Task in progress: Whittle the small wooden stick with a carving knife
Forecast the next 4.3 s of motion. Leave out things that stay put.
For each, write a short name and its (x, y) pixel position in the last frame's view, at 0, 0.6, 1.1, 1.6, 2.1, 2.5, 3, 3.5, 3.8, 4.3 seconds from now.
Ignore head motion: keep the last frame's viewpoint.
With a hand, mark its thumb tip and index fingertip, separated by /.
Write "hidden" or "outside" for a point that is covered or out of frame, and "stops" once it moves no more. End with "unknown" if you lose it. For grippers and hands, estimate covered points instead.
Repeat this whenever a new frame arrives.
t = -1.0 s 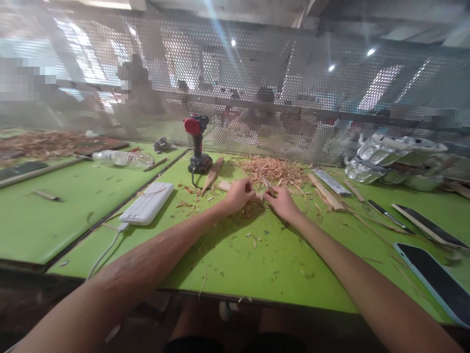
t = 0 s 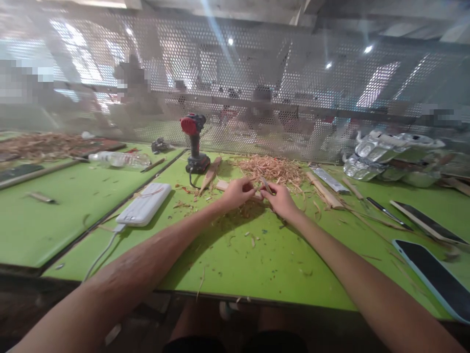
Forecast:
metal carving knife: (270, 190) (271, 190) (274, 190) (276, 197) stops
left hand: (255, 190)/(251, 194) (252, 194)/(251, 195) (253, 187)/(249, 191) (255, 189)/(252, 192) (254, 193)/(256, 197) stops

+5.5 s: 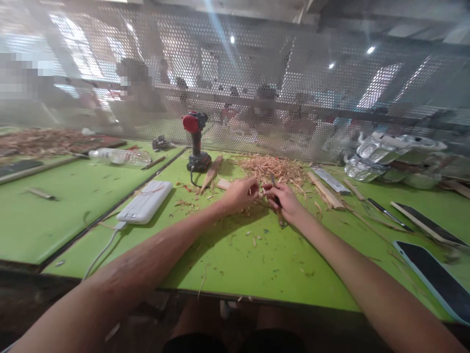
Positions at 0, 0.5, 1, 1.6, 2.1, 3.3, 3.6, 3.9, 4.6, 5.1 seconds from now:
metal carving knife: (277, 199) (277, 200) (278, 200) (280, 199) (273, 188) (264, 193) (262, 197) stops
small wooden stick: (262, 191) (262, 190) (261, 192) (266, 207) (255, 188) (256, 195) stops
left hand: (255, 191)/(256, 193) (264, 190)/(261, 191) (259, 191)/(261, 193) (254, 220)/(256, 222) (258, 191)/(257, 190) (250, 190)/(252, 191) stops
right hand: (263, 191)/(266, 189) (259, 193)/(262, 189) (261, 190)/(264, 190) (269, 189)/(268, 189) (264, 180)/(258, 188) (260, 195)/(257, 200) (259, 197)/(258, 205) stops

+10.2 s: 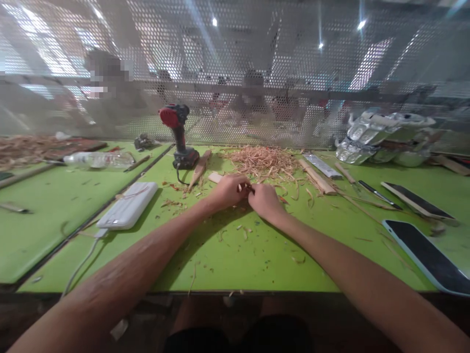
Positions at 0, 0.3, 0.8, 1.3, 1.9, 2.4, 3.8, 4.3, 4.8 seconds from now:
left hand: (244, 189)/(249, 189) (242, 189)/(246, 190) (241, 192)/(245, 194) (243, 193)/(246, 194) (243, 193)/(245, 196) (245, 194)/(248, 195) (228, 179)/(228, 185) stops
right hand: (252, 190)/(248, 193) (250, 191)/(248, 195) (248, 195)/(245, 195) (248, 196)/(245, 194) (247, 198)/(246, 195) (245, 198)/(246, 198) (256, 185)/(254, 189) (262, 188)/(260, 192) (253, 183)/(251, 187)

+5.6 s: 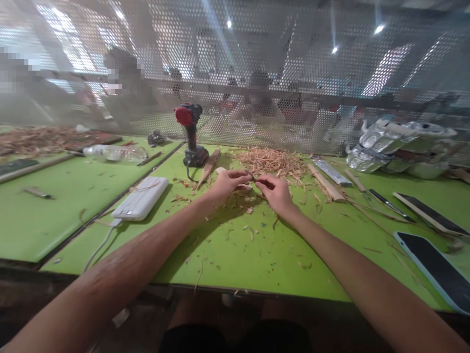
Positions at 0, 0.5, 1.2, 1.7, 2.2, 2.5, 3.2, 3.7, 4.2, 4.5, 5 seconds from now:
small wooden stick: (248, 182) (251, 186) (241, 183) (241, 183) (243, 184) (243, 183) (245, 185) (236, 184) (241, 184) stops
left hand: (252, 178)/(252, 178) (251, 183)/(251, 183) (245, 185)/(247, 185) (244, 183)/(246, 185) (246, 183)/(247, 185) (245, 183)/(247, 185) (244, 181)/(245, 181) (235, 173)/(235, 173) (243, 180)/(240, 180) (244, 180)/(241, 181) (242, 183)/(242, 183)
right hand: (254, 181)/(253, 183) (257, 186)/(254, 187) (256, 187)/(253, 186) (256, 186)/(251, 187) (256, 187)/(251, 190) (257, 188)/(252, 191) (262, 185)/(260, 188) (264, 183)/(259, 186) (265, 184)/(260, 185) (265, 184)/(260, 185) (260, 182)/(254, 183)

